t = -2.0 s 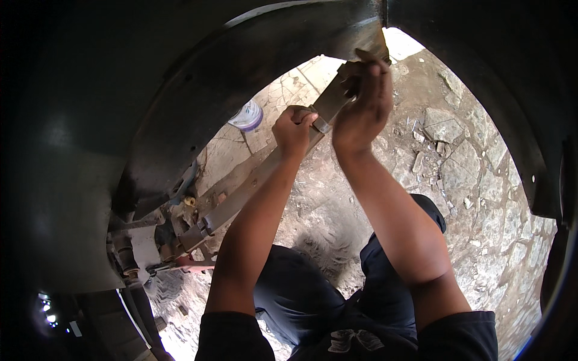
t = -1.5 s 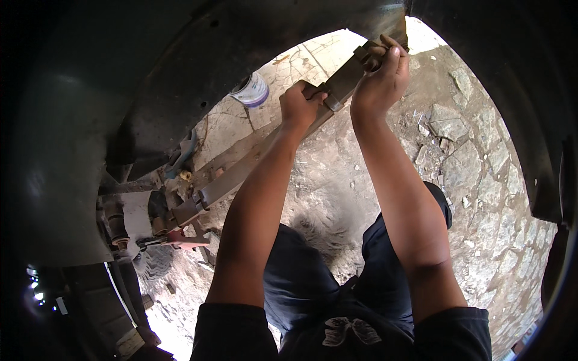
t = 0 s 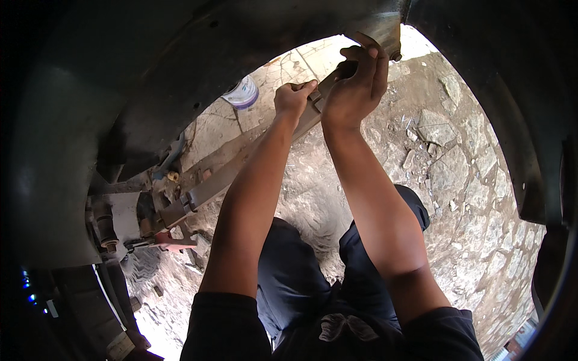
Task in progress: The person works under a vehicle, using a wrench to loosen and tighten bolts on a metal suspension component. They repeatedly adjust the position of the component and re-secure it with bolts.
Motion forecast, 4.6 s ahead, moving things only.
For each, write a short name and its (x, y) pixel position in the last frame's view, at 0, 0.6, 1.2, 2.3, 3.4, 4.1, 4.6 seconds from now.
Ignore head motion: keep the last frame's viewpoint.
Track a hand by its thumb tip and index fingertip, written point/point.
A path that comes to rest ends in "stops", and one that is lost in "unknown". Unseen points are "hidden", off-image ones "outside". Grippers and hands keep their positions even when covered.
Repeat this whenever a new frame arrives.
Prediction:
reddish-brown sandpaper piece: (297, 88) (304, 91) (301, 97) (297, 93) (300, 87) (291, 137) (268, 166)
left hand: (315, 83)/(306, 89) (322, 92)/(305, 98) (319, 95)/(303, 100) (316, 91)/(304, 98) (314, 82)/(303, 92) (292, 145)/(289, 135) (263, 158)/(262, 154)
right hand: (377, 51)/(356, 38) (400, 50)/(378, 36) (422, 50)/(399, 35) (402, 49)/(379, 34) (377, 43)/(354, 33) (307, 120)/(308, 106) (285, 168)/(280, 144)

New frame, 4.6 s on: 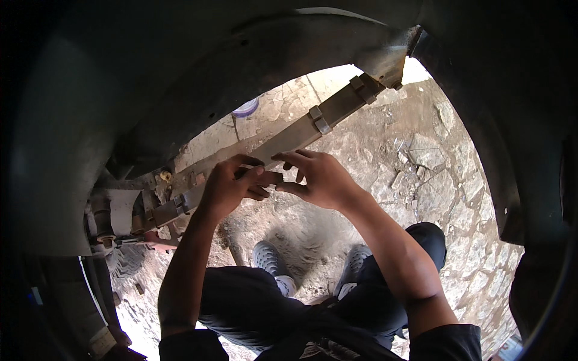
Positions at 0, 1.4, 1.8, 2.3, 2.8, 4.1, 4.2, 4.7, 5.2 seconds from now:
reddish-brown sandpaper piece: (266, 178) (279, 169) (284, 180) (300, 170) (305, 170) (265, 202) (265, 202) (278, 167) (285, 169)
left hand: (262, 169)/(260, 165) (267, 180)/(258, 156) (272, 179)/(273, 168) (286, 163)/(291, 154) (295, 166)/(294, 155) (261, 172)/(245, 155) (265, 175)/(250, 157) (226, 163)/(234, 134) (273, 181)/(267, 155)
right hand: (282, 181)/(279, 158) (303, 171)/(295, 172) (302, 178)/(308, 147) (310, 165)/(317, 137) (308, 168)/(311, 147) (275, 190)/(269, 174) (272, 191)/(268, 175) (290, 163)/(291, 143) (291, 164)/(287, 145)

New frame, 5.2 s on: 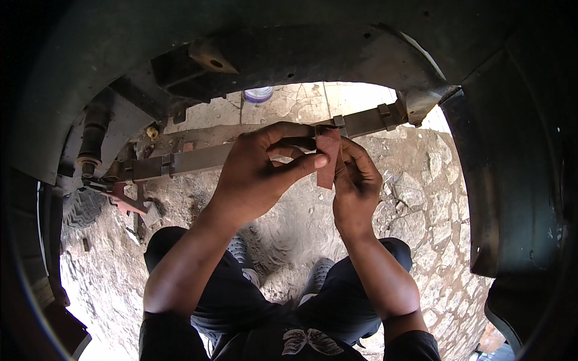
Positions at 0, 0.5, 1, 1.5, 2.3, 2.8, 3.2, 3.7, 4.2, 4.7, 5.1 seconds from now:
reddish-brown sandpaper piece: (327, 156) (319, 150) (320, 146) (315, 133) (291, 127) (295, 138) (293, 142) (297, 136) (282, 154) (285, 127) (281, 134)
left hand: (318, 162)/(316, 137) (310, 151)/(301, 150) (320, 160)/(311, 147) (317, 151)/(305, 141) (285, 121)/(285, 121) (295, 147)/(291, 135) (281, 157)/(296, 142) (293, 153)/(288, 134) (276, 161)/(280, 153) (289, 134)/(289, 125) (291, 143)/(288, 135)
right hand: (332, 154)/(332, 136) (326, 156)/(325, 144) (321, 157)/(321, 139) (315, 162)/(312, 142) (297, 148)/(297, 136) (296, 161)/(293, 148) (307, 148)/(294, 135) (304, 144)/(299, 134) (289, 164)/(283, 157) (340, 124)/(353, 118) (355, 127)/(356, 114)

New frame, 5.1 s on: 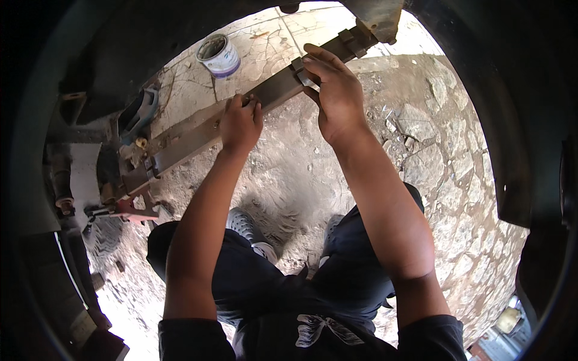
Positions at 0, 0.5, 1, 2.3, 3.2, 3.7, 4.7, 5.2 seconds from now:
reddish-brown sandpaper piece: (247, 100) (253, 90) (250, 102) (257, 96) (267, 93) (276, 81) (273, 77) (277, 82)
left hand: (260, 106)/(254, 99) (263, 95)/(262, 89) (266, 110)/(266, 103) (268, 100)/(268, 94) (280, 97)/(279, 91) (285, 80)/(281, 76) (286, 80)/(281, 78) (291, 85)/(286, 82)
right hand: (305, 65)/(305, 51) (297, 72)/(291, 63) (324, 71)/(317, 62) (308, 75)/(300, 68) (361, 62)/(317, 75) (339, 65)/(303, 68) (318, 69)/(306, 70) (345, 114)/(345, 53)

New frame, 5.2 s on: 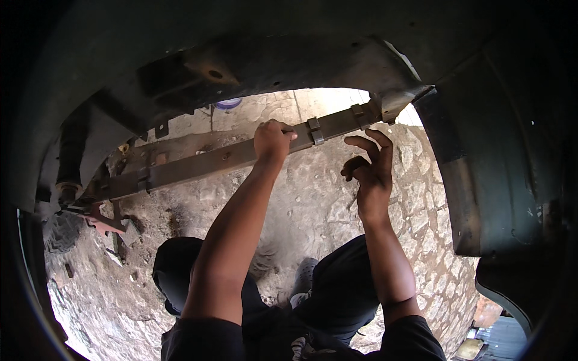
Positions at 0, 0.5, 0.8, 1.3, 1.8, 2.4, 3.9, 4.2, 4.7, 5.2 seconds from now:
reddish-brown sandpaper piece: (284, 130) (280, 134) (284, 129) (281, 139) (289, 126) (291, 139) (297, 130) (297, 133) (290, 137) (286, 123)
left hand: (297, 136)/(292, 131) (291, 141)/(288, 136) (295, 135)/(291, 132) (291, 148)/(290, 143) (301, 131)/(297, 127) (300, 147)/(300, 143) (303, 138)/(302, 133) (304, 136)/(300, 133) (301, 141)/(296, 138) (296, 126)/(291, 123)
right hand: (358, 175)/(370, 130) (353, 173)/(358, 130) (355, 168)/(357, 129) (358, 158)/(354, 129) (354, 156)/(352, 130) (349, 153)/(346, 134) (344, 156)/(342, 144) (351, 150)/(348, 139) (345, 143)/(341, 133) (317, 133)/(313, 124)

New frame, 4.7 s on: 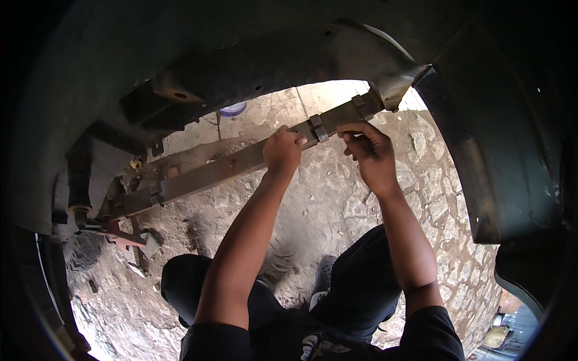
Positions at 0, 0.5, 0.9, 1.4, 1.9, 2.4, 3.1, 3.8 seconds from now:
reddish-brown sandpaper piece: (294, 136) (289, 123) (269, 152) (266, 139) (253, 147) (233, 162) (231, 163) hidden
left hand: (305, 139)/(301, 137) (299, 125)/(294, 123) (280, 153)/(275, 147) (275, 142)/(268, 138) (262, 148)/(255, 143) (245, 164)/(240, 157) (245, 172)/(239, 163) (261, 159)/(241, 143)
right hand: (346, 136)/(341, 127) (314, 131)/(309, 122) (335, 131)/(330, 123) (309, 137)/(302, 133) (305, 147)/(300, 143) (271, 146)/(267, 140) (279, 151)/(271, 149) (281, 141)/(272, 139)

